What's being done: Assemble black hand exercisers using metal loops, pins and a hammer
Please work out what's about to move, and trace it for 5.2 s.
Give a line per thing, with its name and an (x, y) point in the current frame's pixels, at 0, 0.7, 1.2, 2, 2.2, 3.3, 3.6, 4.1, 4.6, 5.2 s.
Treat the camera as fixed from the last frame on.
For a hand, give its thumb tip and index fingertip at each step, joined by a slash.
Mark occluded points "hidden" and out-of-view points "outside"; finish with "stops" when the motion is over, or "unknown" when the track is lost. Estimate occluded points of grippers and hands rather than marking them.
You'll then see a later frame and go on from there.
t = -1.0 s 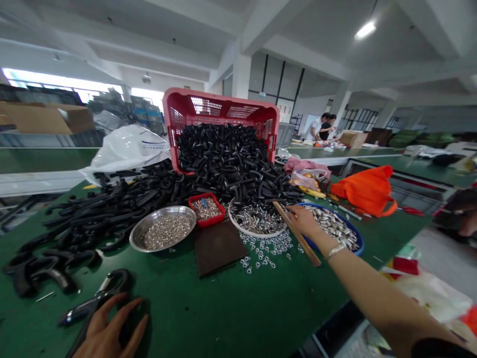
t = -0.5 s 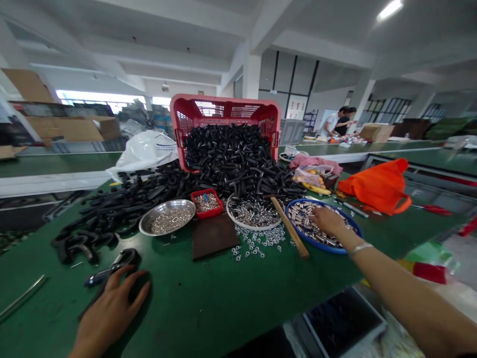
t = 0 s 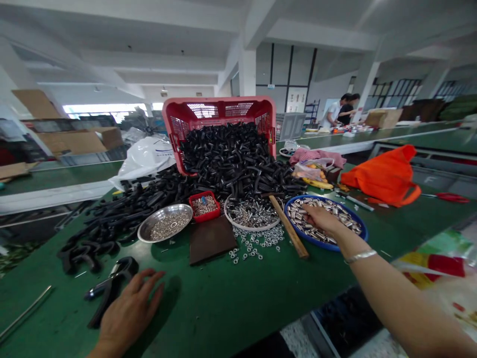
black plastic exerciser handle with adjuster slot: hidden hidden hidden hidden hidden hidden hidden (231, 191) (220, 241) (215, 249)
silver metal spring: hidden (239, 226) (229, 230) (230, 231) (231, 226) (240, 222) (241, 222) (246, 215) (225, 214) (212, 222)
small metal loop: hidden (231, 245) (227, 234) (225, 234) (227, 231) hidden hidden (246, 221) (221, 217) (209, 225)
left hand: (162, 283)/(163, 271) (232, 243)/(233, 242) (227, 235)/(227, 233) (225, 233)/(223, 233) (229, 232)/(225, 232) (231, 197)/(234, 198) (231, 198)/(238, 200) (233, 197)/(237, 193) (214, 221)/(224, 228) (211, 222)/(222, 235)
right hand: (302, 203)/(304, 219) (239, 223)/(240, 224) (231, 226)/(232, 230) (231, 228)/(233, 232) (228, 226)/(229, 227) (241, 222)/(238, 222) (241, 221)/(238, 221) (246, 212)/(245, 212) (228, 208)/(228, 207) (212, 220)/(210, 221)

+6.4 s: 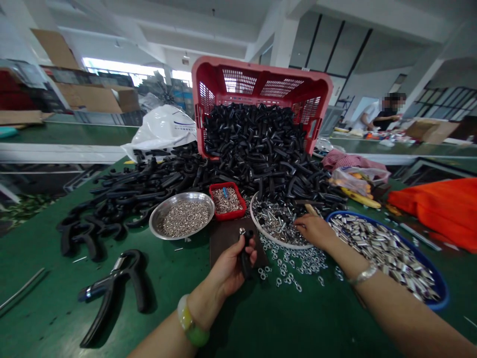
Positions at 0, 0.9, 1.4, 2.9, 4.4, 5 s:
black plastic exerciser handle with adjuster slot: (245, 259) (244, 263) (237, 256) (232, 236) (230, 237) (236, 249)
silver metal spring: (242, 232) (239, 237) (232, 231) (232, 220) (229, 225) (243, 235)
metal adjusting screw: hidden (250, 243) hidden (247, 234) (241, 231) (241, 253)
left hand: (245, 238)/(251, 236) (245, 234)/(251, 244) (238, 228)/(242, 235) (242, 234)/(239, 237) (239, 225)/(236, 231) (246, 263)/(237, 247)
right hand: (298, 224)/(293, 225) (254, 243)/(244, 236) (291, 220)/(285, 215) (246, 235)/(247, 236) (244, 226)/(248, 240) (250, 235)/(243, 234)

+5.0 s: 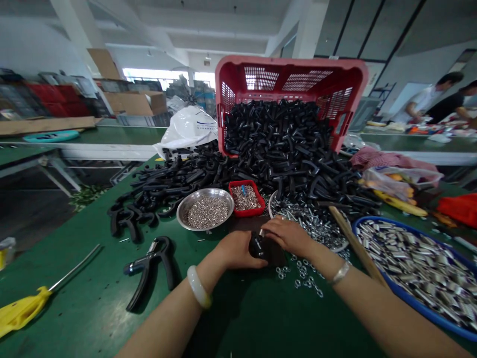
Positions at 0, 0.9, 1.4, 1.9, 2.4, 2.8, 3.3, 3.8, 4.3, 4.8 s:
wooden-handled hammer: (359, 251) (359, 251) (359, 251) (359, 251) (359, 251) (366, 259) (372, 253) (313, 246) (337, 244) (350, 233)
black plastic exerciser handle with adjuster slot: (255, 246) (250, 234) (250, 234) (250, 234) (256, 236) (255, 240) (253, 234) (253, 233) (254, 232) (266, 234)
metal adjusting screw: (260, 250) (258, 239) (258, 239) (258, 239) (259, 239) (259, 239) (260, 238) (260, 238) (260, 237) hidden
left hand: (266, 260)/(256, 243) (252, 210)/(249, 206) (249, 199)/(247, 200) (261, 224)/(261, 226) (263, 225)/(260, 224) (265, 232)/(261, 228) (259, 247)/(254, 227) (259, 248)/(253, 226) (258, 246)/(252, 225) (276, 251)/(262, 229)
right hand: (269, 234)/(262, 231) (278, 248)/(273, 236) (288, 249)/(282, 243) (293, 247)/(286, 239) (306, 239)/(298, 232) (360, 250)/(364, 246) (362, 245)/(363, 245) (322, 268)/(308, 236) (332, 247)/(326, 227) (267, 216)/(263, 222)

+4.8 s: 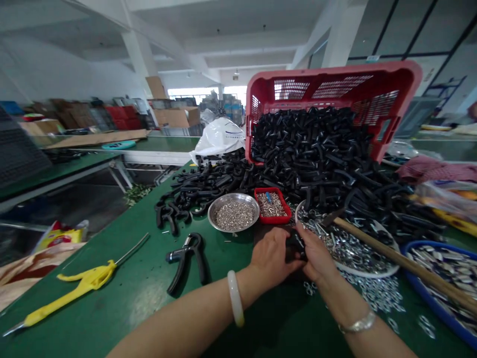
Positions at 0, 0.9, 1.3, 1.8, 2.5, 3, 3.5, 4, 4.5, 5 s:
black plastic exerciser handle with adjuster slot: (294, 245) (282, 247) (286, 253) (281, 266) (285, 265) (287, 269) (293, 263) (290, 255) (278, 249) (273, 249)
black curved plastic exerciser handle: hidden (212, 160) (264, 248) (264, 259) (276, 256) (281, 256) (290, 242) (289, 238) (279, 232) (275, 232)
left hand: (305, 264)/(290, 239) (218, 161)/(216, 164) (277, 226)/(276, 227) (277, 220)/(278, 230) (282, 219)/(287, 229) (287, 227)/(286, 244) (305, 246)/(284, 229) (306, 269)/(283, 230) (292, 269)/(277, 232) (281, 215)/(276, 209)
right hand: (296, 226)/(291, 232) (294, 228)/(291, 235) (294, 228)/(291, 234) (282, 238)/(283, 243) (287, 236)/(290, 244) (283, 242)/(284, 246) (296, 229)/(289, 240) (300, 227)/(285, 233) (274, 209)/(275, 209) (280, 205)/(280, 207)

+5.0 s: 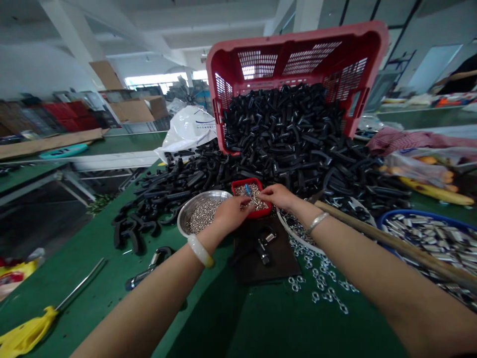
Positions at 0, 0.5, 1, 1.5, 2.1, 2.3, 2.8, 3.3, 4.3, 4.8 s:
wooden-handled hammer: (376, 235) (376, 235) (376, 235) (376, 235) (376, 235) (385, 238) (379, 244) (346, 259) (372, 242) (372, 242)
black plastic exerciser handle with adjuster slot: (252, 248) (252, 248) (252, 248) (257, 251) (261, 255) (260, 253) (261, 251) (260, 249) (255, 258) (257, 256)
black curved plastic exerciser handle: (248, 230) (248, 230) (248, 230) (255, 235) (261, 237) (262, 237) (261, 235) (260, 234) (244, 242) (248, 244)
small metal pin: (256, 197) (259, 198) (258, 228) (260, 232) hidden hidden hidden hidden hidden hidden
left hand: (258, 209)/(253, 202) (258, 206)/(259, 199) (255, 229)/(259, 227) (259, 231)/(256, 231) (273, 270)/(260, 235) (270, 270)/(259, 234) (272, 270)/(260, 224) (271, 269)/(260, 224) unknown
right hand: (258, 197)/(258, 199) (267, 196)/(264, 196) (276, 227)/(274, 230) (278, 233)/(274, 233) (288, 237)/(276, 229) (340, 223)/(333, 214) (364, 237)/(363, 242) (348, 269)/(337, 255) (270, 237)/(265, 233) (264, 236)/(264, 235)

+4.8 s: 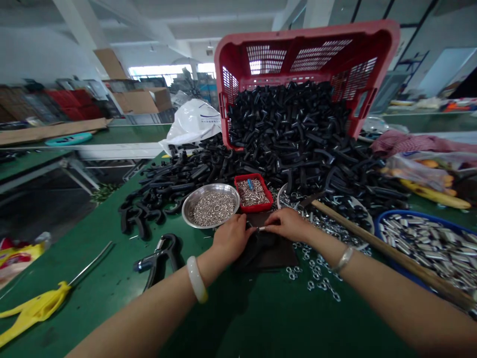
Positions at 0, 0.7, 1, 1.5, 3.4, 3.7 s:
black plastic exerciser handle with adjuster slot: (257, 247) (262, 235) (262, 233) (260, 234) (254, 250) (254, 250)
black curved plastic exerciser handle: (250, 235) (255, 224) (255, 222) (255, 224) (243, 232) (243, 232)
small blue-handled punch tool: (250, 185) (250, 185) (259, 192) (279, 208) (255, 187) (255, 187)
left hand: (254, 226)/(246, 216) (266, 244)/(251, 210) (269, 238)/(252, 210) (268, 239)/(253, 211) (222, 219)/(218, 220) (220, 216)/(219, 215)
right hand: (265, 228)/(265, 227) (253, 192)/(254, 191) unknown

